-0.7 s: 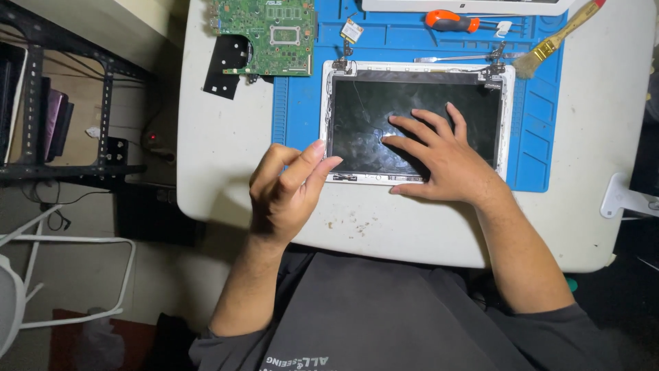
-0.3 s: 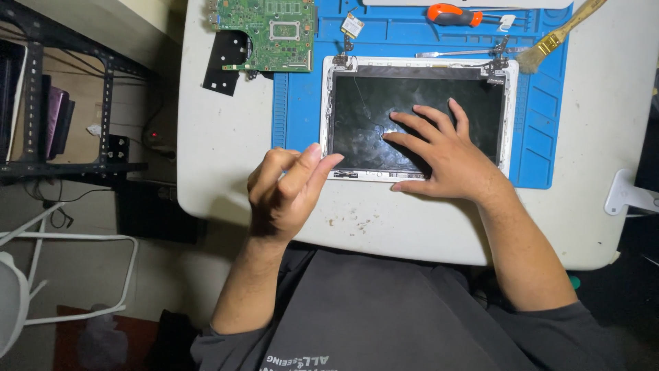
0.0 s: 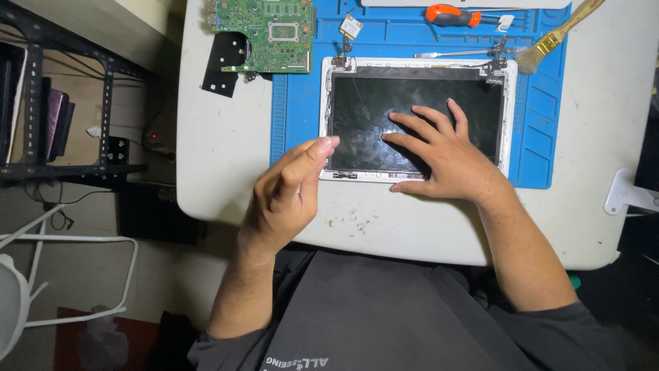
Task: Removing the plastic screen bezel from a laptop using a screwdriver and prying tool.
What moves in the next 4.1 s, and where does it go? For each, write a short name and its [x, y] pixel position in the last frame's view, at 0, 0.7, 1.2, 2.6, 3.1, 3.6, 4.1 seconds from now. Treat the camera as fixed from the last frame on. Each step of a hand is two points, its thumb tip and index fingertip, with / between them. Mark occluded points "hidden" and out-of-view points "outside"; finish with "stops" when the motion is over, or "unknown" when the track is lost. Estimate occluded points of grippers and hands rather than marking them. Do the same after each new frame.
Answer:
precision screwdriver with purple cap: hidden hidden hidden [310, 129] [323, 109] [478, 22] [564, 20]
left hand: [326, 161]/[333, 141] [334, 161]/[331, 145] [336, 162]/[325, 145] [318, 120]/[267, 108] [333, 101]/[280, 84] [488, 34]/outside [565, 42]/outside
right hand: [390, 192]/[387, 139] [390, 192]/[388, 138] [388, 195]/[387, 140] [550, 124]/[552, 121] [578, 113]/[573, 110] [472, 113]/[488, 73] [536, 120]/[539, 51]

